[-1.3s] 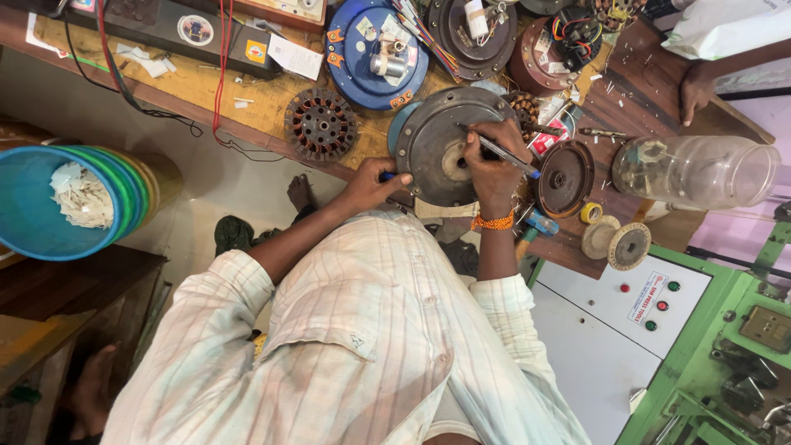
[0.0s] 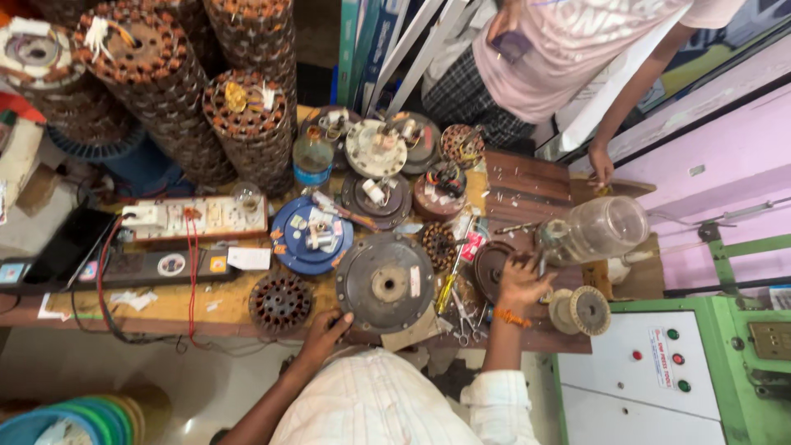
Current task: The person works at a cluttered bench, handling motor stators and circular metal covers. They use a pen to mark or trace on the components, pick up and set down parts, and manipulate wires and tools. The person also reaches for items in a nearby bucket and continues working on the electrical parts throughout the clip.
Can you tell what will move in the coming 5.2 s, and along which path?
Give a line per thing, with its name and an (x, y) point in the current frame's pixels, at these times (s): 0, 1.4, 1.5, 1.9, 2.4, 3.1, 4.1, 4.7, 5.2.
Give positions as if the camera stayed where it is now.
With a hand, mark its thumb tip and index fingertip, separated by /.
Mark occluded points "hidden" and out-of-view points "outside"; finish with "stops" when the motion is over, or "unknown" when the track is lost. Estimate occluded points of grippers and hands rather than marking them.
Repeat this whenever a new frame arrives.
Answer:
ballpoint pen: (541, 262) (498, 276) (504, 272) (491, 273) (429, 281) (421, 286) (336, 287) hidden hidden
blue pen cap: hidden (311, 313) (304, 312) (297, 294) (321, 294) (361, 294) hidden hidden hidden
left hand: (354, 312)/(353, 327) (308, 294)/(323, 295) (299, 291)/(314, 294) (295, 291)/(306, 280) (342, 284)/(349, 275) (359, 302)/(368, 286) (329, 306)/(326, 277) (149, 245)/(130, 232) (329, 309)/(326, 296)
right hand: (568, 268)/(551, 242) (526, 275)/(479, 256) (530, 269)/(486, 249) (518, 260)/(472, 265) (418, 285)/(415, 269) (421, 285)/(419, 278) (414, 279)/(409, 271) (482, 293)/(477, 291) (462, 299)/(454, 296)

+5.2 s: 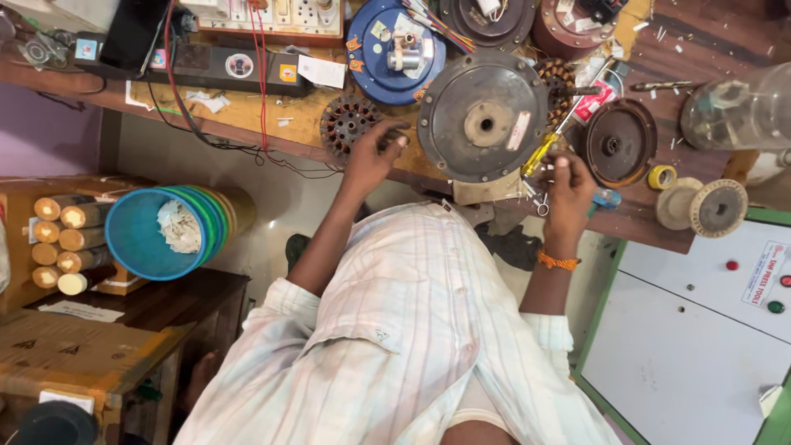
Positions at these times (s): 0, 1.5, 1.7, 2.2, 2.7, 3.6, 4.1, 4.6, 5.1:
grey round motor cover with brown inside: (483, 119) (463, 161) (415, 152) (386, 135) (517, 229) (486, 191) (485, 169) (497, 175) (497, 175)
left hand: (404, 142)/(403, 127) (432, 185)/(405, 153) (389, 191)/(352, 177) (367, 185)/(313, 164) (492, 279)/(509, 265) (405, 209)/(402, 205) (407, 164)/(403, 157) (441, 167)/(429, 91) (455, 164)/(440, 68)
right hand: (563, 158)/(553, 153) (578, 149)/(567, 132) (587, 178)/(579, 177) (589, 179)/(578, 178) (599, 223)/(556, 201) (508, 211)/(534, 184) (516, 160)/(533, 136) (511, 162)/(544, 100) (482, 166)/(506, 75)

